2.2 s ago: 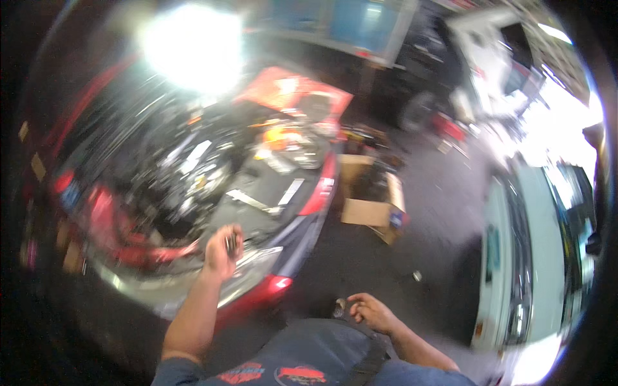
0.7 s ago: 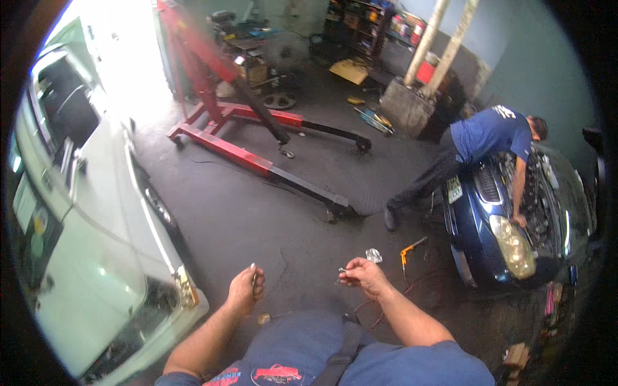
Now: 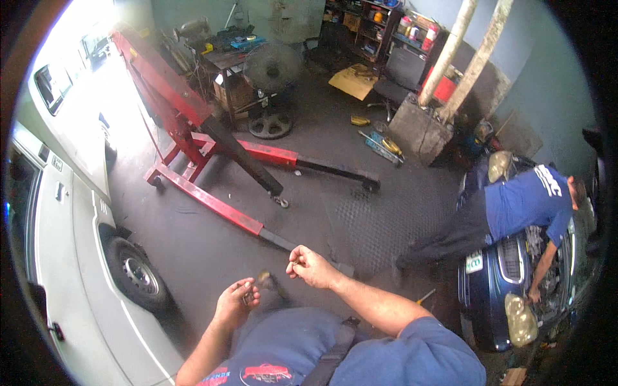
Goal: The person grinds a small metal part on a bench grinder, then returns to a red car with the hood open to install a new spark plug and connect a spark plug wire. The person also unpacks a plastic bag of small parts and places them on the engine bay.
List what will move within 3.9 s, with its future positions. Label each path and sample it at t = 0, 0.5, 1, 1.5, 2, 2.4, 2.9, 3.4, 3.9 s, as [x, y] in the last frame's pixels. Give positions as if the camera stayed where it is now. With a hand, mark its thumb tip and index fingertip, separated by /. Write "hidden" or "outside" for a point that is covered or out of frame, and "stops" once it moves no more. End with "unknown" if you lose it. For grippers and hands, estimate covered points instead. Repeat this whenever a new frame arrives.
small metal bolt: [295, 262] hidden hidden hidden hidden hidden hidden [214, 65] [202, 57]
bunch of small metal bolts: [246, 297] [253, 153] hidden hidden hidden hidden [208, 59] [203, 60] [198, 61]
left hand: [246, 284]/[251, 282] [254, 142]/[259, 144] [269, 126]/[273, 131] [241, 79]/[242, 80] [203, 47]/[198, 44] [199, 45]/[198, 48] [205, 57]/[211, 58] [214, 64]/[215, 68] [201, 55]/[200, 58]
right hand: [294, 266]/[292, 260] [395, 254]/[392, 254] [355, 145]/[356, 148] [343, 138]/[344, 141] [347, 142]/[349, 145] [325, 125]/[328, 131] [248, 73]/[248, 75] [215, 61]/[213, 64] [205, 55]/[204, 58]

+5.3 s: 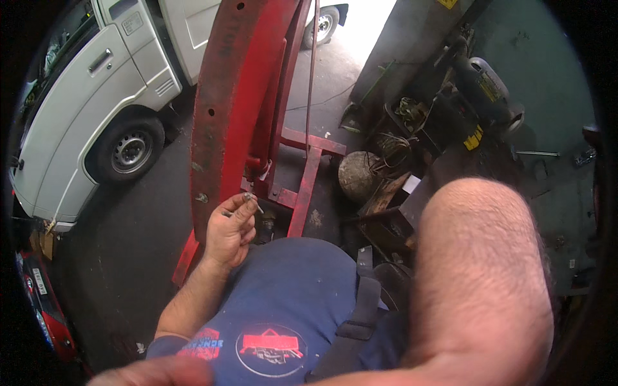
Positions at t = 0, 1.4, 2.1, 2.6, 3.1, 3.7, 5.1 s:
small metal bolt: [254, 201] [308, 143] [391, 132] [415, 96] [427, 75] [431, 78] [430, 79]
bunch of small metal bolts: [228, 213] [275, 140] [369, 129] [395, 90] hidden hidden hidden
left hand: [250, 203]/[250, 199] [301, 136]/[308, 138] [391, 133]/[387, 134] [416, 94]/[415, 98] [423, 73]/[424, 79] [427, 74]/[427, 80] [430, 76]/[430, 79]
right hand: [229, 381]/[213, 361] [312, 158]/[310, 155] [395, 141]/[388, 138] [416, 102]/[412, 102] [427, 78]/[424, 80] [429, 80]/[425, 81] [433, 84]/[427, 82]

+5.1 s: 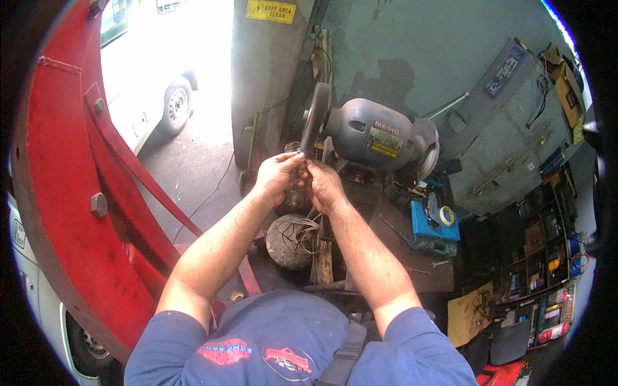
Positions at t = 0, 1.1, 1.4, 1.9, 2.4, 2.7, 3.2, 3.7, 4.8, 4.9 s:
left hand: [301, 155]/[303, 155] [290, 158]/[292, 160] [296, 151]/[298, 154] [299, 159]/[301, 160] [298, 153]/[300, 155] [300, 153]/[301, 156] [300, 152]/[302, 154] [305, 158]/[308, 161] [301, 153]/[303, 157] [301, 154]/[303, 157]
right hand: [309, 159]/[301, 162] [304, 163]/[303, 162] [307, 158]/[306, 157] [306, 165]/[310, 163] [303, 160]/[308, 159] [305, 159]/[310, 159] [304, 161]/[309, 159] [310, 171]/[314, 166] [308, 161]/[311, 157] [308, 163]/[312, 156]

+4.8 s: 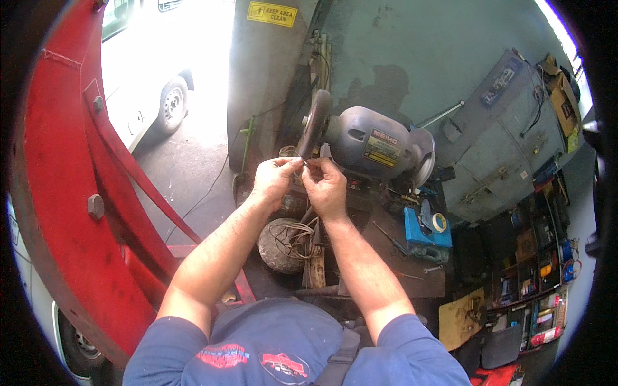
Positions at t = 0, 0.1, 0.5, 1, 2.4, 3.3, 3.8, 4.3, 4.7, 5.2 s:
small metal bolt: hidden hidden hidden hidden hidden [286, 182] [297, 162] [296, 160] [295, 159] [297, 172]
left hand: [299, 159]/[300, 162] [299, 159]/[300, 163] [303, 161]/[304, 163] [297, 162]/[300, 165] [275, 186]/[294, 207] [286, 170]/[284, 166] [290, 156]/[293, 159] [290, 158]/[294, 159] [290, 155]/[293, 157] [295, 165]/[298, 169]
right hand: [305, 168]/[309, 164] [305, 169]/[309, 163] [310, 174]/[311, 167] [302, 169]/[306, 166] [289, 223]/[293, 220] [292, 177]/[287, 184] [301, 163]/[294, 165] [296, 162]/[293, 166] [295, 162]/[295, 167] [296, 179]/[299, 178]

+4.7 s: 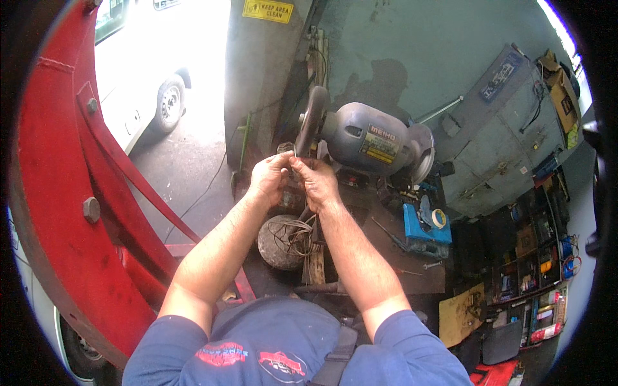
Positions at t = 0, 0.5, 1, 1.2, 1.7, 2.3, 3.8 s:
small metal bolt: [292, 156] [294, 170] [296, 159] [297, 162] [294, 161] [300, 168] hidden
left hand: [287, 152]/[290, 154] [292, 162]/[295, 166] [292, 154]/[293, 156] [295, 157]/[295, 159] [288, 159]/[292, 159] [294, 167]/[297, 168] [308, 183]/[317, 188]
right hand: [292, 159]/[292, 164] [293, 176]/[296, 176] [299, 158]/[296, 161] [301, 161]/[299, 163] [291, 165]/[296, 166] [297, 174]/[304, 176] [314, 198]/[325, 193]

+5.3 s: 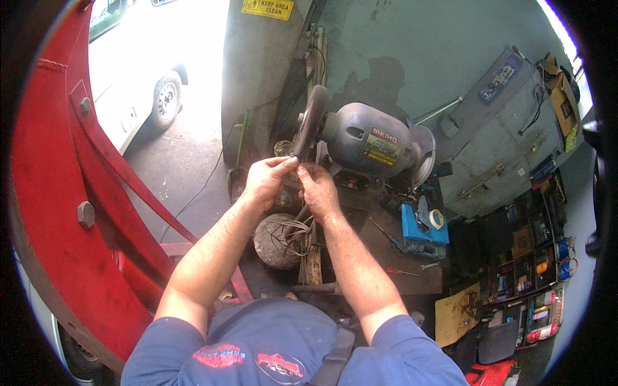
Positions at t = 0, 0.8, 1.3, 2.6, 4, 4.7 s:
small metal bolt: [297, 162] [299, 162] [301, 163] [312, 187] hidden hidden
left hand: [293, 160]/[294, 161] [297, 160]/[300, 161] [296, 159]/[297, 160] [266, 168]/[283, 171] [296, 160]/[294, 161] [295, 159]/[296, 161]
right hand: [299, 166]/[298, 167] [304, 163]/[298, 170] [304, 162]/[304, 171] [295, 183]/[296, 186] [297, 169]/[291, 169] [302, 167]/[296, 172]

